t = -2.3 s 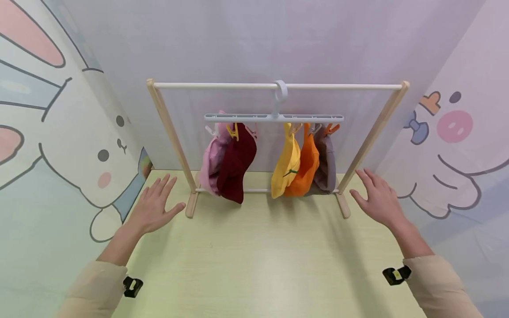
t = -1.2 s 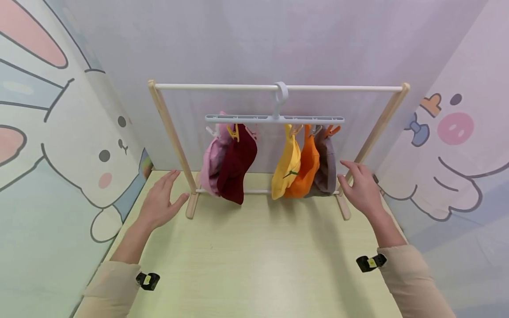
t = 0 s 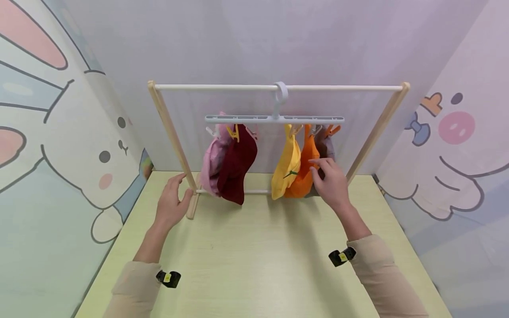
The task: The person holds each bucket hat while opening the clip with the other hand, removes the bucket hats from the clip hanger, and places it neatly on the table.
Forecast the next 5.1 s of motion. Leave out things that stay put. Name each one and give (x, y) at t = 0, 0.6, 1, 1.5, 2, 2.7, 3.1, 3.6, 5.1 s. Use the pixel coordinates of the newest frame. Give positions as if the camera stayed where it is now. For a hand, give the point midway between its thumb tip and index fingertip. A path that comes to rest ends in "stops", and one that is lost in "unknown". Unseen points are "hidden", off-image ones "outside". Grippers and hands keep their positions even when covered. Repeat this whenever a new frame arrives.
pink bucket hat: (212, 165) (212, 165) (212, 165) (212, 165) (212, 165) (212, 165) (214, 162) (215, 165) (218, 188)
left hand: (185, 182) (193, 177) (196, 175) (200, 170) (205, 165) (206, 157) (208, 160) (209, 167) (212, 184)
right hand: (313, 166) (297, 161) (288, 158) (275, 159) (263, 157) (249, 153) (243, 151) (237, 150) (218, 148)

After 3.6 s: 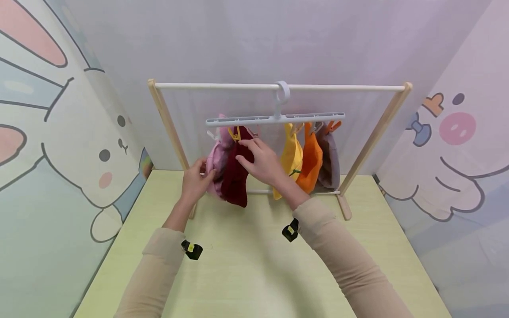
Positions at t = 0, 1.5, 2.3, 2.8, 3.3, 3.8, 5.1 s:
pink bucket hat: (216, 164) (218, 187) (223, 196) (225, 200) (224, 200) (224, 205) (207, 207)
left hand: (210, 166) (213, 183) (219, 192) (222, 195) (219, 194) (217, 195) (199, 201)
right hand: (238, 149) (219, 148) (216, 151) stops

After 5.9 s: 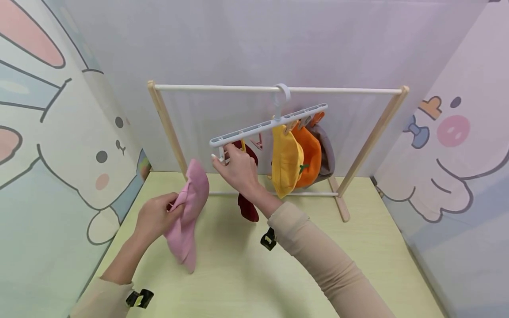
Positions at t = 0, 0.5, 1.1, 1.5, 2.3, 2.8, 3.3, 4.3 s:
pink bucket hat: (188, 216) (172, 220) (158, 225) (146, 226) (128, 223) (132, 221) (142, 224) (140, 229)
left hand: (175, 210) (160, 212) (145, 211) (138, 204) (125, 199) (128, 200) (143, 206) (164, 217)

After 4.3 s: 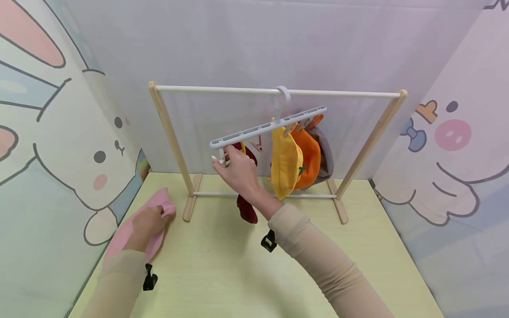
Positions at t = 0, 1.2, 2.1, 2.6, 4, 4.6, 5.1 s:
left hand: (162, 218) (166, 231) (163, 228) (165, 224) (176, 213) (185, 209) (190, 207)
right hand: (217, 158) (217, 159) (216, 159) (216, 158) (212, 151) (211, 148) (211, 146)

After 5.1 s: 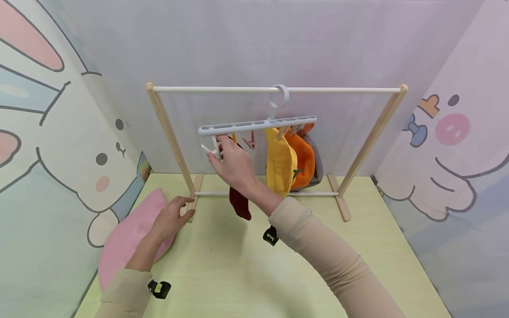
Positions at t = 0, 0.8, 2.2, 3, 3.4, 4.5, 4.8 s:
dark red bucket hat: (239, 201) (239, 201) (239, 201) (239, 201) (238, 179) stops
left hand: (191, 207) (199, 205) (222, 190) (236, 182) (239, 178) (232, 173) (231, 175)
right hand: (209, 146) (213, 145) (238, 145) (239, 146) (240, 146) (236, 147) (234, 146)

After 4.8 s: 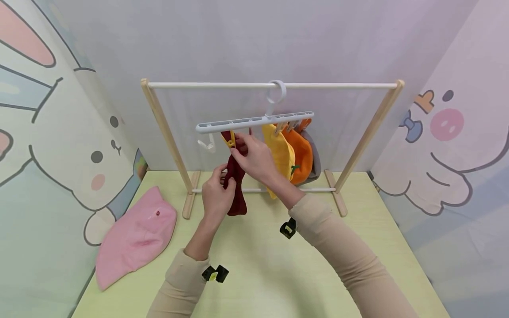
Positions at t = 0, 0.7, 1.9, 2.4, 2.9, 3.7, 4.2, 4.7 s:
dark red bucket hat: (235, 175) (237, 181) (239, 185) (240, 186) (239, 191) (229, 196) (226, 202) (224, 210)
left hand: (228, 172) (234, 175) (236, 177) (235, 177) (233, 179) (222, 184) (219, 186) (218, 191)

